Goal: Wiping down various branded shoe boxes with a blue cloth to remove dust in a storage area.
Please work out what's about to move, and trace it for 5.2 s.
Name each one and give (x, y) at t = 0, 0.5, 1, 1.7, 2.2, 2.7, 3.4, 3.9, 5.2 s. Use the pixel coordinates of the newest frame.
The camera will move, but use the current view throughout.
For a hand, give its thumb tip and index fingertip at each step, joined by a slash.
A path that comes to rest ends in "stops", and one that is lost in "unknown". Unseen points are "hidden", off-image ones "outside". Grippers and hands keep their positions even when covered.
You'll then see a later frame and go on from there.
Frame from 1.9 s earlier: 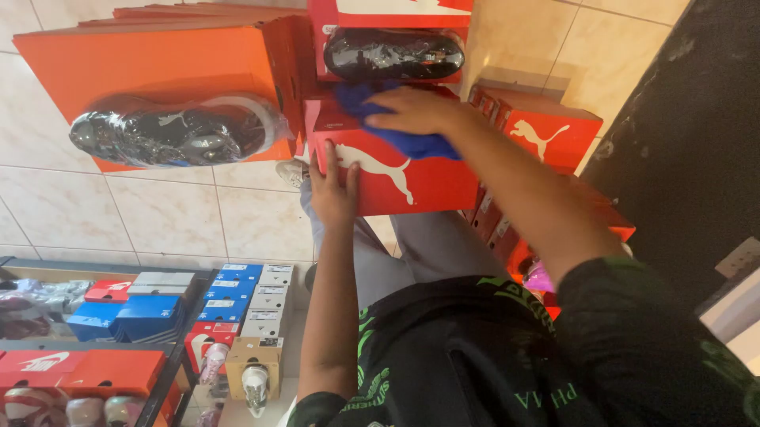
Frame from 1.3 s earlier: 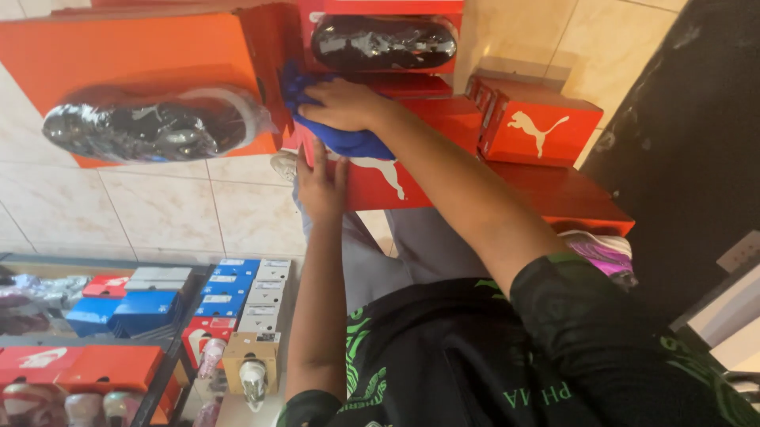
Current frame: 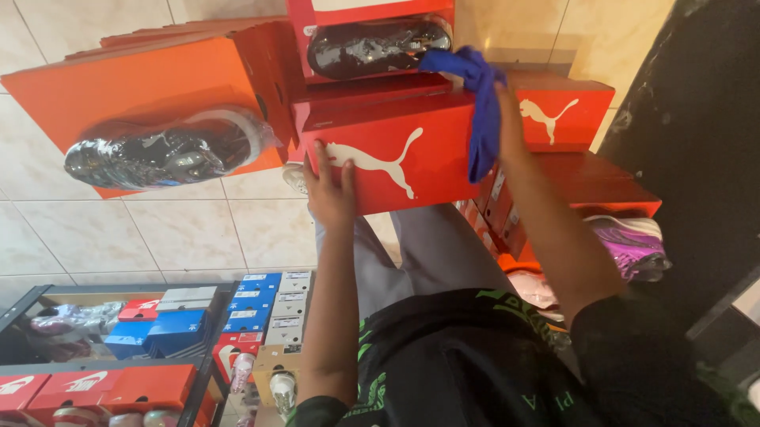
blue cloth: (480, 109) (479, 131) (484, 206) (377, 218) (411, 206) (444, 193) (451, 191) (391, 214) (355, 293)
red Puma shoe box: (392, 159) (394, 161) (395, 165) (417, 172) (415, 171) (416, 171) (411, 173) (414, 167) (397, 171)
left hand: (348, 162)/(317, 143) (351, 166)/(322, 145) (350, 174)/(318, 155) (400, 140)/(386, 133) stops
right hand: (498, 83)/(492, 79) (481, 110)/(481, 92) (506, 183)/(478, 148) (418, 213)/(419, 201) (450, 197)/(441, 190) (478, 184)/(468, 172) (483, 192)/(479, 178) (431, 194)/(423, 190) (328, 274)/(329, 247)

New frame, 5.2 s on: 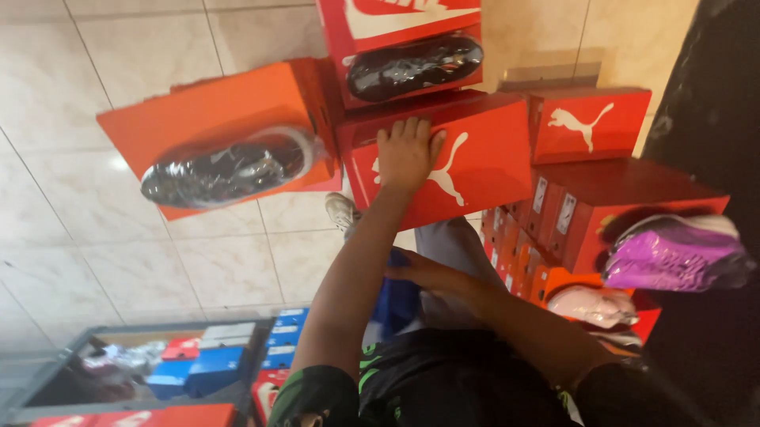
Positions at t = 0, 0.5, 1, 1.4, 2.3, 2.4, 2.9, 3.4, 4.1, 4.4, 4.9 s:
blue cloth: (398, 297) (420, 190) (355, 200) (357, 208) (379, 246) (381, 247) (390, 216) (488, 54) (486, 55) (382, 64) (364, 68)
red Puma shoe box: (439, 164) (458, 172) (450, 170) (451, 171) (443, 175) (443, 175) (449, 175) (429, 153) (435, 148) (437, 149) (429, 149)
left hand: (444, 134)/(425, 127) (454, 248)/(427, 195) (367, 197)/(354, 179) (375, 219)/(364, 199) (365, 241)/(367, 230) (360, 245)/(363, 237) (402, 237)/(383, 210) (531, 69)/(506, 35) (517, 89)/(495, 35) (418, 65)/(375, 45) (393, 76)/(358, 46)
right hand: (370, 273)/(368, 250) (478, 195)/(432, 194) (436, 204)/(447, 134) (435, 206)/(447, 136) (430, 207)/(443, 136) (435, 201)/(445, 136) (612, 68)/(534, 70) (540, 74)/(510, 62) (546, 57)/(517, 49) (546, 60)/(521, 58) (534, 59)/(512, 58)

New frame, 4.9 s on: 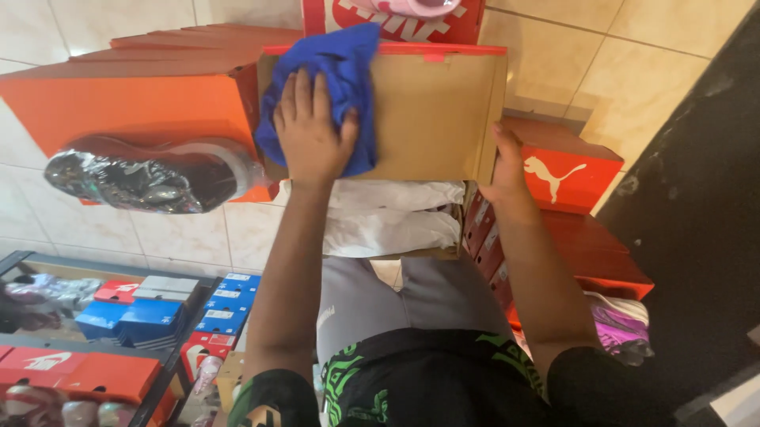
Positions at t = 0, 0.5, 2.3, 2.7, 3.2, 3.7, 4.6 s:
blue cloth: (323, 97) (437, 105) (287, 331) (306, 265) (423, 284) (547, 238) (539, 230)
red Puma shoe box: (382, 181) (386, 184) (390, 210) (379, 195) (523, 210) (640, 202) (614, 197)
left hand: (353, 111)/(320, 74) (457, 142)/(451, 90) (307, 318)/(304, 302) (319, 227)/(302, 209) (443, 244)/(428, 242) (578, 207)/(561, 203) (564, 202)/(542, 201)
right hand: (493, 127)/(476, 117) (498, 131)/(486, 125) (484, 209)/(496, 174) (458, 190)/(469, 168) (614, 214)/(614, 185) (706, 203)/(708, 190) (666, 202)/(698, 187)

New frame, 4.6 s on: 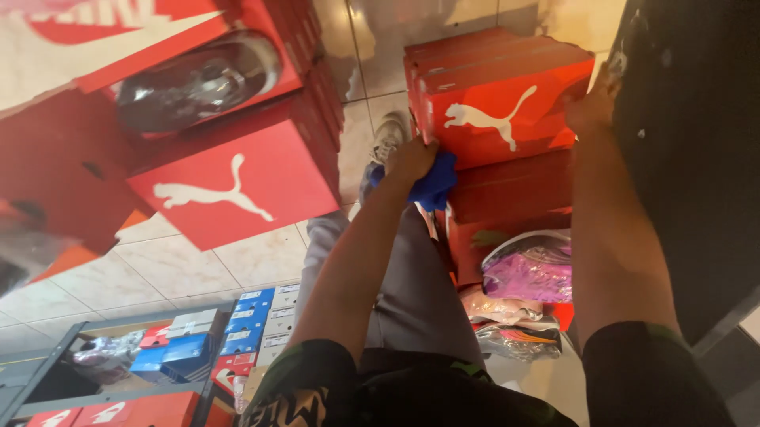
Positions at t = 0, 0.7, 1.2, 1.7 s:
blue cloth: (425, 181) (250, 296) (255, 246) (274, 226)
red Puma shoe box: (505, 113) (440, 135) (440, 135) hidden
left hand: (436, 141)/(424, 146) (224, 292)/(242, 277) (238, 245)/(247, 239) (212, 220)/(206, 221)
right hand: (570, 97)/(604, 63) (254, 284)/(250, 265) (244, 241)/(242, 230) (265, 219)/(265, 209)

